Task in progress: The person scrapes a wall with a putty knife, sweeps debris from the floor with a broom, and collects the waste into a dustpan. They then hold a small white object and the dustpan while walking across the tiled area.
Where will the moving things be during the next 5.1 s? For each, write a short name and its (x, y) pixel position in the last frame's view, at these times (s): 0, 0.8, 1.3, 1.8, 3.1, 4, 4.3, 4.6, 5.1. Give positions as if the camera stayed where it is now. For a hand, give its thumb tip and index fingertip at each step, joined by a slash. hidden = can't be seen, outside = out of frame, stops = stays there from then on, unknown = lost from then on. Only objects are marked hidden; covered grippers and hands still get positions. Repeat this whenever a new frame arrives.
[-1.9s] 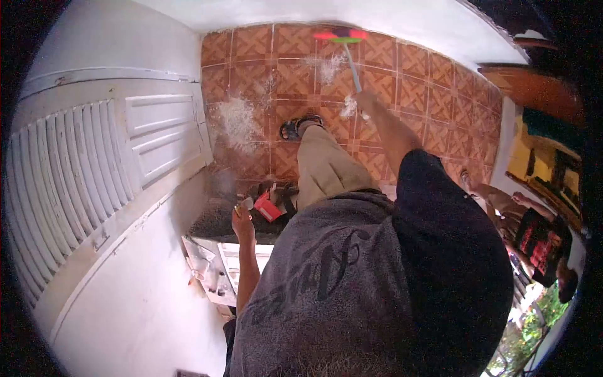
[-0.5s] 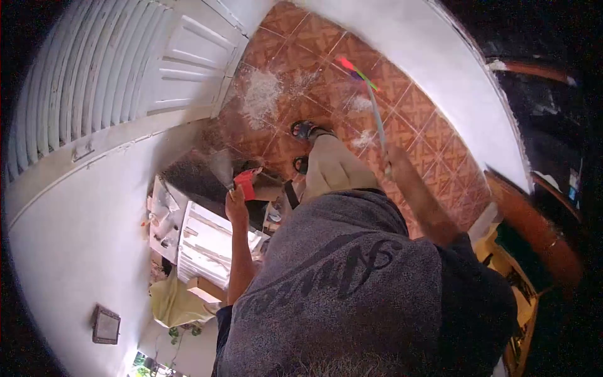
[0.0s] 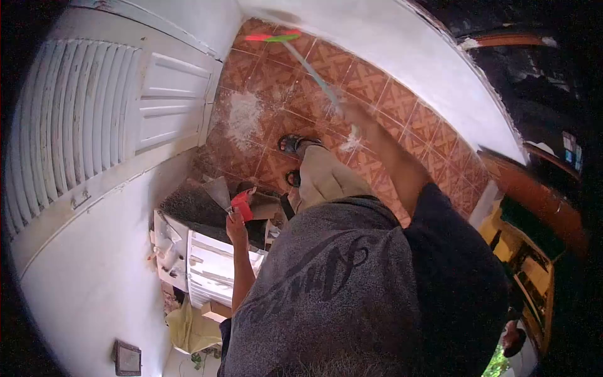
broom with red and green head: (301, 60) (337, 68) (355, 88) (274, 44) (251, 77) (232, 109) (244, 162) (246, 233) (299, 285)
metal putty knife: (220, 196) (220, 198) (217, 189) (218, 207) (218, 211) (257, 244) (279, 266) (323, 278) (383, 261)
left hand: (236, 209)/(239, 215) (234, 212)/(238, 218) (231, 204)/(235, 209) (232, 221)/(236, 227) (234, 219)/(237, 225) (272, 249)/(276, 252) (299, 270)/(305, 264) (332, 278)/(338, 272) (385, 257)/(386, 246)
right hand: (337, 117)/(338, 121) (347, 97)/(344, 102) (348, 123)/(345, 133) (284, 73)/(282, 77) (300, 103)/(301, 101) (276, 118)/(280, 120) (302, 162)/(309, 164) (274, 221)/(277, 224) (287, 271)/(291, 269)

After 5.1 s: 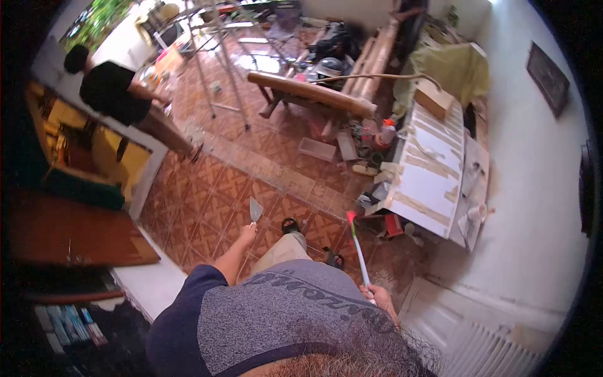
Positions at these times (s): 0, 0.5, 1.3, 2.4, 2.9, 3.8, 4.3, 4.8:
broom with red and green head: (359, 251) (273, 172) (224, 94) (173, 65) (159, 59) (161, 50) (159, 44) (160, 41)
metal putty knife: (255, 212) (218, 205) (193, 145) (173, 95) (160, 84) (147, 81) (145, 63) (165, 17)
left hand: (255, 221)/(256, 231) (220, 216)/(225, 224) (194, 153)/(198, 158) (176, 104)/(181, 106) (165, 90)/(168, 91) (148, 84)/(149, 86) (143, 65)/(145, 67) (162, 22)/(162, 22)
right hand: (368, 284)/(365, 288) (297, 190)/(291, 196) (227, 103)/(229, 105) (188, 59)/(186, 62) (170, 54)/(170, 58) (165, 47)/(165, 49) (162, 43)/(163, 43) (161, 42)/(160, 44)

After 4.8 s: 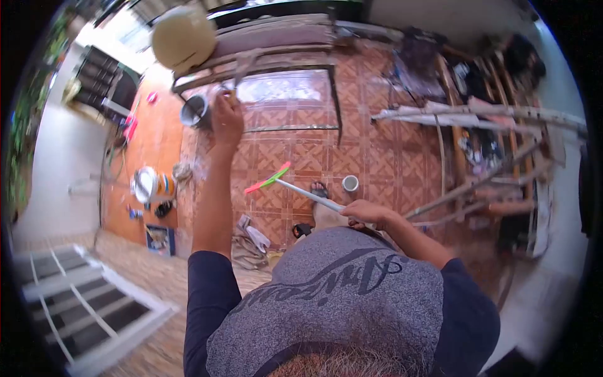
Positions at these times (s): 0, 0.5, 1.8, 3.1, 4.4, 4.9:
broom with red and green head: (303, 192) (333, 156) (154, 164) (106, 103) (112, 87) (108, 91)
metal putty knife: (240, 72) (271, 28) (177, 58) hidden hidden hidden
left hand: (235, 100)/(230, 94) (257, 45)/(256, 39) (206, 235)/(209, 238) (135, 186)/(137, 188) (119, 149)/(120, 152) (111, 151)/(113, 154)
right hand: (342, 210)/(346, 218) (352, 188)/(357, 198) (170, 153)/(175, 156) (118, 109)/(119, 110) (116, 84)/(117, 84) (110, 92)/(110, 93)

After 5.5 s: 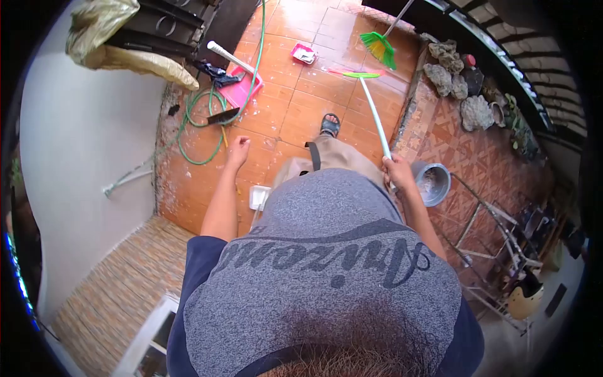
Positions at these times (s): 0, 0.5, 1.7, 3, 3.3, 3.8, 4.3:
broom with red and green head: (372, 107) (345, 90) (278, 117) (300, 116) (325, 163) (368, 258) (394, 299)
pink dustpan with white handle: (241, 88) (241, 88) (238, 82) (253, 37) (298, 63) (360, 151) (396, 217)
left hand: (248, 140)/(246, 139) (221, 53)/(219, 48) (194, 77)/(194, 76) (185, 55)/(191, 60) (220, 60)/(224, 68) (337, 150)/(335, 159) (416, 235)/(416, 236)
right hand: (384, 158)/(385, 164) (348, 146)/(346, 144) (247, 172)/(255, 171) (275, 175)/(276, 171) (287, 215)/(291, 208) (308, 277)/(310, 272) (348, 294)/(348, 290)

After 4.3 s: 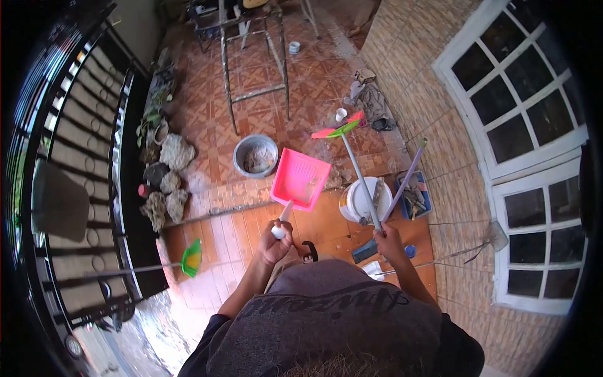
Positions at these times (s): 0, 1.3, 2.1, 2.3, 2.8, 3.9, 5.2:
broom with red and green head: (355, 168) (367, 22) outside (354, 2) (343, 0) (354, 8) (357, 14)
pink dustpan with white handle: (300, 180) (333, 37) (338, 13) (339, 12) (344, 16) (341, 19) (338, 19)
left hand: (277, 220)/(277, 223) (328, 35)/(328, 33) (339, 12)/(340, 10) (340, 13)/(341, 11) (346, 16)/(347, 15) (351, 18)/(353, 15) (341, 19)/(345, 18)
right hand: (375, 232)/(373, 229) (380, 48)/(378, 49) (368, 5)/(367, 8) (369, 12)/(369, 13) (355, 7)/(355, 9) (373, 5)/(373, 7) (369, 16)/(369, 17)

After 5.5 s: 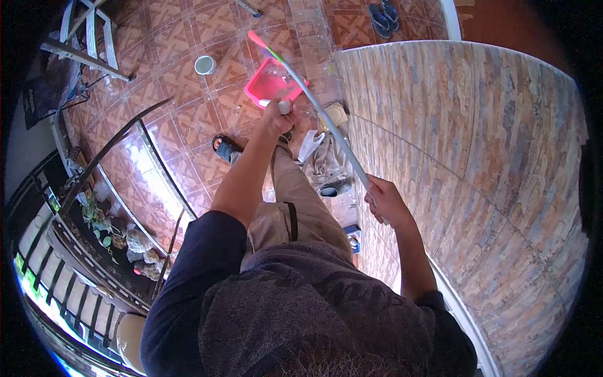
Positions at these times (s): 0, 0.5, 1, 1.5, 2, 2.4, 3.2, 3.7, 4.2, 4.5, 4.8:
broom with red and green head: (318, 107) (298, 115) (339, 113) (293, 111) (293, 139) (283, 121) (314, 108) (415, 2) outside hidden hidden
pink dustpan with white handle: (274, 86) (262, 88) (256, 90) (243, 92) (228, 105) (230, 104) (249, 91) (306, 14) outside hidden hidden
left hand: (282, 99)/(287, 100) (254, 100)/(257, 101) (236, 103)/(238, 105) (221, 107)/(223, 109) (212, 120)/(214, 124) (204, 120)/(204, 124) (223, 111)/(226, 112) (258, 47)/(263, 48) outside outside unknown
right hand: (370, 183)/(362, 179) (331, 170)/(327, 174) (350, 187)/(347, 186) (338, 202)/(331, 196) (316, 188)/(311, 192) (324, 211)/(322, 199) (365, 228)/(358, 219) (415, 144)/(407, 139) (438, 15)/(428, 17) outside unknown

